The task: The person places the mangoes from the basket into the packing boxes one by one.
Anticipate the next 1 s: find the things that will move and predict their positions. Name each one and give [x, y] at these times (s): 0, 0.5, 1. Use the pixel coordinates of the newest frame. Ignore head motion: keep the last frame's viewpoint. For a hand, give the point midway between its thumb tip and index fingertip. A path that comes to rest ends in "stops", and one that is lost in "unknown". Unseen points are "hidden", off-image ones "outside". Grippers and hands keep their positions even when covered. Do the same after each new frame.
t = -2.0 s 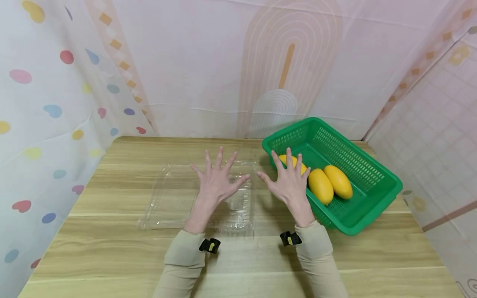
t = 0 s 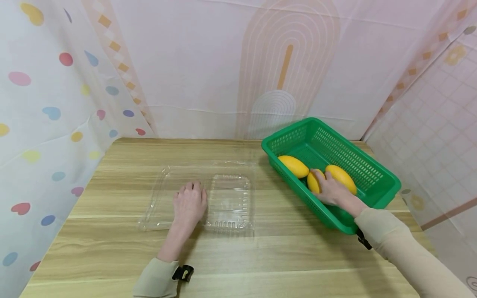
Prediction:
yellow mango: [317, 185] [319, 184] [324, 164]
right hand: [299, 180] [300, 181] [304, 161]

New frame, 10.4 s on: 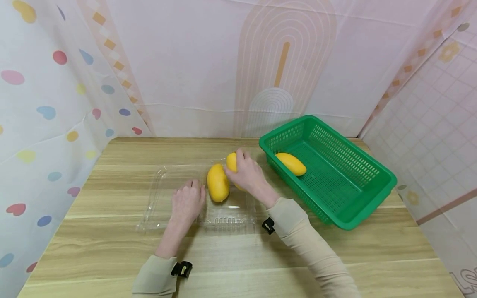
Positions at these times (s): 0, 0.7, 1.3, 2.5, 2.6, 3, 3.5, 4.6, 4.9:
yellow mango: [238, 171] [238, 183] stops
yellow mango: [291, 164] [291, 164] [291, 164] [291, 164] [291, 164] [290, 164] [290, 163] [287, 155] [285, 149]
right hand: [220, 160] [220, 165] [221, 167] [266, 145] [269, 147] [273, 156] [272, 156] [272, 152] [271, 146]

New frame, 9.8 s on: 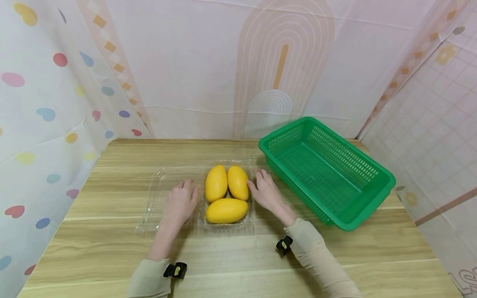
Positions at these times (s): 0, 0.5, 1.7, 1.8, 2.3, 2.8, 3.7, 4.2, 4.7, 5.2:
clear plastic clamshell box: [200, 198] [200, 198] [199, 195] [200, 194] [210, 191] [223, 191] [226, 195] stops
left hand: [185, 183] [156, 182] [130, 182] [130, 179] [152, 160] [196, 171] [199, 178] stops
right hand: [240, 175] [240, 175] [240, 175] [240, 175] [240, 175] [243, 172] [241, 160] [237, 162] stops

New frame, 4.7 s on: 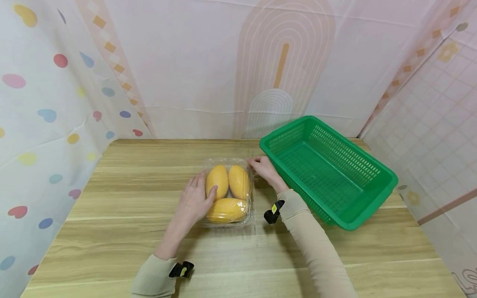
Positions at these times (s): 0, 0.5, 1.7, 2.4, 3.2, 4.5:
right hand: [237, 163] [237, 163] [238, 163] [240, 171] [240, 199] [240, 223]

